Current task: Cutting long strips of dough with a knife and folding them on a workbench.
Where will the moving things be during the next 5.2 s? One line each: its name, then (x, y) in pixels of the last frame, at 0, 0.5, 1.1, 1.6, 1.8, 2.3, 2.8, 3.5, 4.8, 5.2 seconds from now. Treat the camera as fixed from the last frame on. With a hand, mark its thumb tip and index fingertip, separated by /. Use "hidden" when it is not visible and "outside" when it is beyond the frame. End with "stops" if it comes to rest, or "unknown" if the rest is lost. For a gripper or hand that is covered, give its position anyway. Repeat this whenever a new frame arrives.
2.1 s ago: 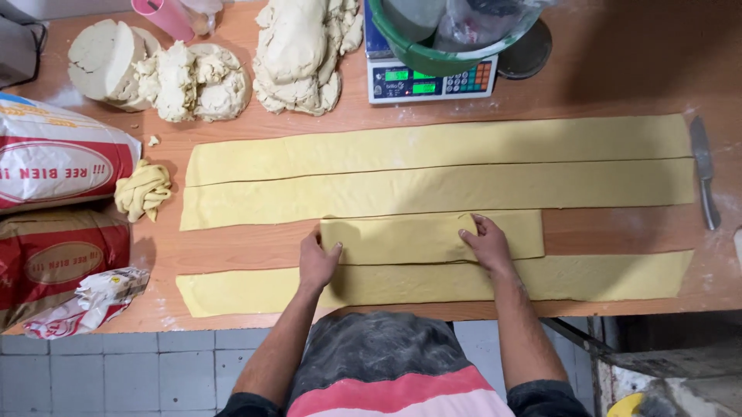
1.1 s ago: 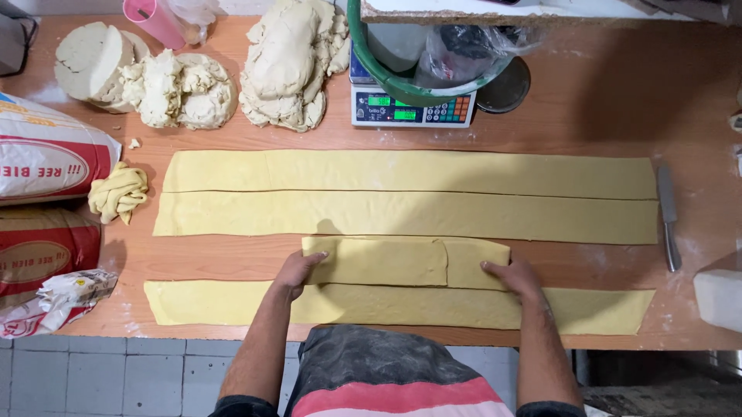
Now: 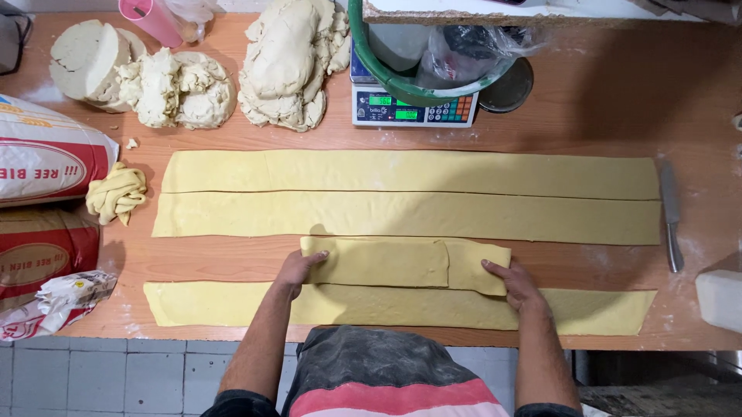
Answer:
long yellow dough strip: (405, 263) (404, 263) (404, 262) (405, 262) (404, 261) (406, 260) (406, 260) (419, 277) (403, 297) (392, 297)
left hand: (325, 254)/(324, 254) (327, 255)/(324, 255) (327, 255)/(325, 253) (328, 254)/(326, 254) (328, 254)/(327, 253) (328, 253)/(326, 253) (331, 254)/(328, 254) (344, 283)/(346, 277) (316, 297)/(312, 286) (312, 300)/(306, 284)
right hand: (485, 262)/(485, 258) (483, 263)/(483, 258) (483, 261)/(483, 255) (482, 261)/(482, 254) (482, 260)/(482, 254) (483, 259)/(484, 254) (482, 262)/(482, 254) (506, 281)/(498, 271) (438, 296)/(459, 280) (421, 303)/(437, 292)

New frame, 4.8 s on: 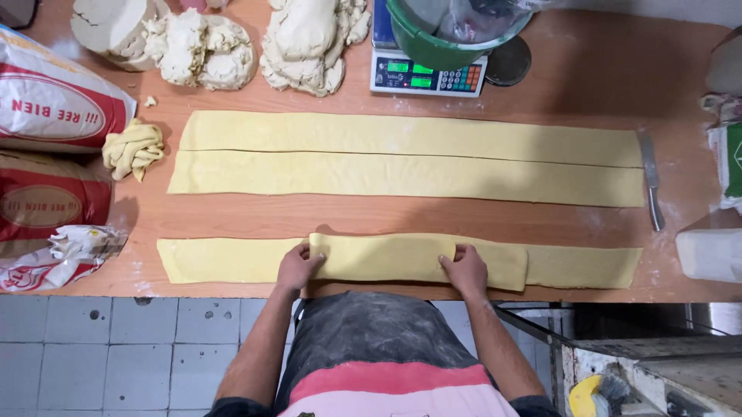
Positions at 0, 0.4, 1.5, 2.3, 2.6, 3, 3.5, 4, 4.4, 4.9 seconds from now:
long yellow dough strip: (408, 257) (399, 255) (389, 255) (401, 259) (368, 267) (320, 261) (298, 256) (304, 262) stops
left hand: (323, 254)/(317, 247) (320, 255)/(313, 242) (277, 250)/(281, 259) (321, 261)/(308, 263) (311, 268)/(298, 269) (225, 258)/(220, 263) (199, 245)/(198, 245) (180, 249)/(179, 253) (185, 268)/(181, 253) (177, 262)/(166, 252)
right hand: (442, 257)/(461, 244) (428, 260)/(441, 253) (317, 257)/(317, 226) (327, 263)/(314, 230) (327, 268)/(317, 249) (297, 268)/(303, 254) (266, 255)/(275, 246) (270, 260)/(284, 250) (264, 262)/(279, 248) (264, 264)/(278, 249)

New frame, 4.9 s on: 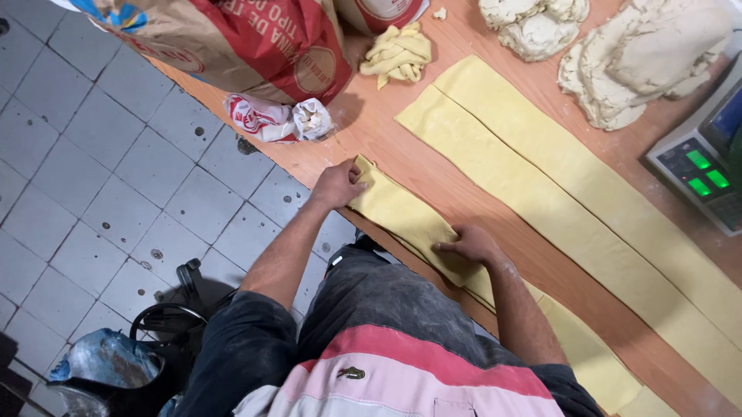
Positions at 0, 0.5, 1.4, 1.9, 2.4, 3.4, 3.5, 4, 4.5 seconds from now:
long yellow dough strip: (475, 278) (476, 283) (527, 296) (529, 294) (527, 295) (528, 295) (534, 290) (506, 288) (528, 317)
left hand: (365, 191)/(358, 174) (365, 182)/(358, 165) (422, 233)/(439, 199) (420, 234)/(437, 199) (422, 248)/(441, 201) (440, 243)/(457, 203) (438, 242)/(457, 204) (464, 267)/(479, 231) (529, 320)/(550, 290)
right hand: (435, 249)/(445, 238) (435, 249)/(445, 238) (439, 252)/(446, 239) (450, 263)/(457, 250) (448, 251)/(459, 234) (448, 251)/(459, 231) (461, 251)/(469, 230) (570, 357)/(585, 356) (620, 404)/outside

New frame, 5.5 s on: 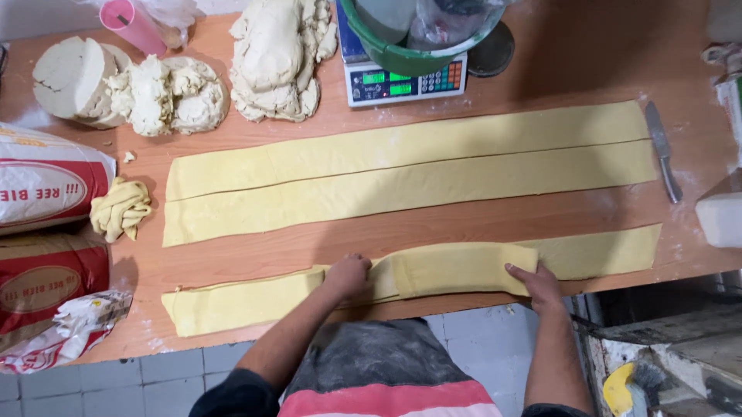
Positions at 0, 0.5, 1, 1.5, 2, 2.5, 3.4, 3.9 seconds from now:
long yellow dough strip: (383, 278) (391, 294) (391, 297) (385, 286) (336, 288) (333, 285) (366, 281) (400, 276)
left hand: (366, 275)/(365, 271) (369, 300)/(361, 288) (379, 301)/(374, 288) (357, 283)/(352, 271) (297, 289)/(293, 279) (293, 279)/(292, 271) (354, 291)/(334, 254) (401, 282)/(385, 246)
right hand: (510, 265)/(519, 257) (510, 277)/(504, 264) (529, 258)/(521, 249) (424, 261)/(419, 244) (362, 279)/(361, 266) (367, 285)/(371, 269) (384, 274)/(384, 261) (414, 282)/(431, 266)

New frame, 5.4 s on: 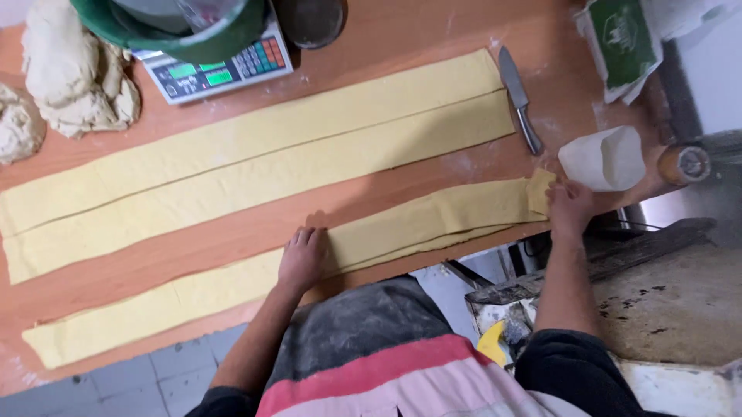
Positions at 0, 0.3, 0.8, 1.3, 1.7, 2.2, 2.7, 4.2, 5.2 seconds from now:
long yellow dough strip: (336, 250) (339, 247) (320, 255) (323, 254) (302, 255) (299, 257) (295, 261) (302, 254) (327, 247)
left hand: (324, 253)/(320, 230) (327, 242)/(322, 230) (325, 246)/(318, 242) (308, 254)/(305, 247) (279, 238)/(271, 229) (293, 260)/(258, 245) (275, 245)/(231, 235) (388, 242)/(375, 202) (437, 228)/(423, 191)
right hand: (560, 184)/(567, 184) (426, 194)/(423, 181) (368, 231)/(366, 217) (362, 242)/(355, 224) (339, 242)/(336, 226) (321, 245)/(323, 236) (296, 241)/(321, 232) (422, 224)/(422, 204) (483, 211)/(477, 190)

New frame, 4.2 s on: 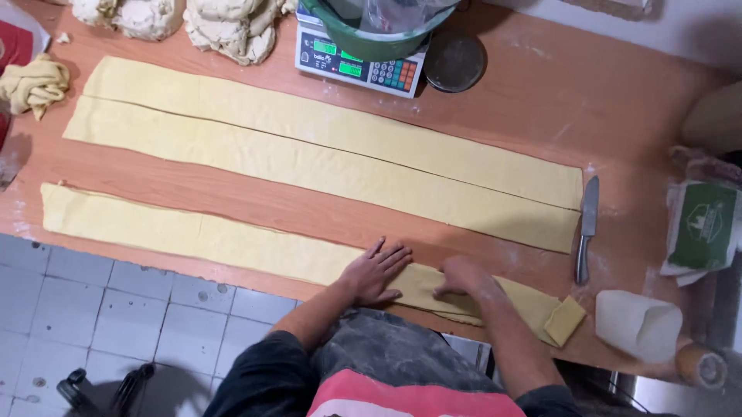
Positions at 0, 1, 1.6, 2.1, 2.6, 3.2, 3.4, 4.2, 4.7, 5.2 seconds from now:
long yellow dough strip: (319, 261) (346, 268) (371, 281) (373, 282) (376, 282) (372, 281) (368, 281) (365, 277) (357, 277) (343, 280)
left hand: (401, 295)/(409, 254) (448, 307)/(452, 268) (455, 309)/(456, 271) (454, 311)/(456, 273) (457, 312)/(458, 274) (459, 311)/(460, 274) (457, 311)/(458, 274) (452, 309)/(452, 270) (431, 316)/(430, 277) (413, 300)/(411, 264)
right hand: (436, 295)/(444, 277) (495, 315)/(498, 293) (554, 335)/(560, 316) (565, 318)/(568, 310) (578, 338)/(580, 313) (600, 340)/(607, 332) (579, 337)/(600, 337) (591, 331)/(599, 334) (543, 325)/(565, 300) (469, 319)/(477, 283)

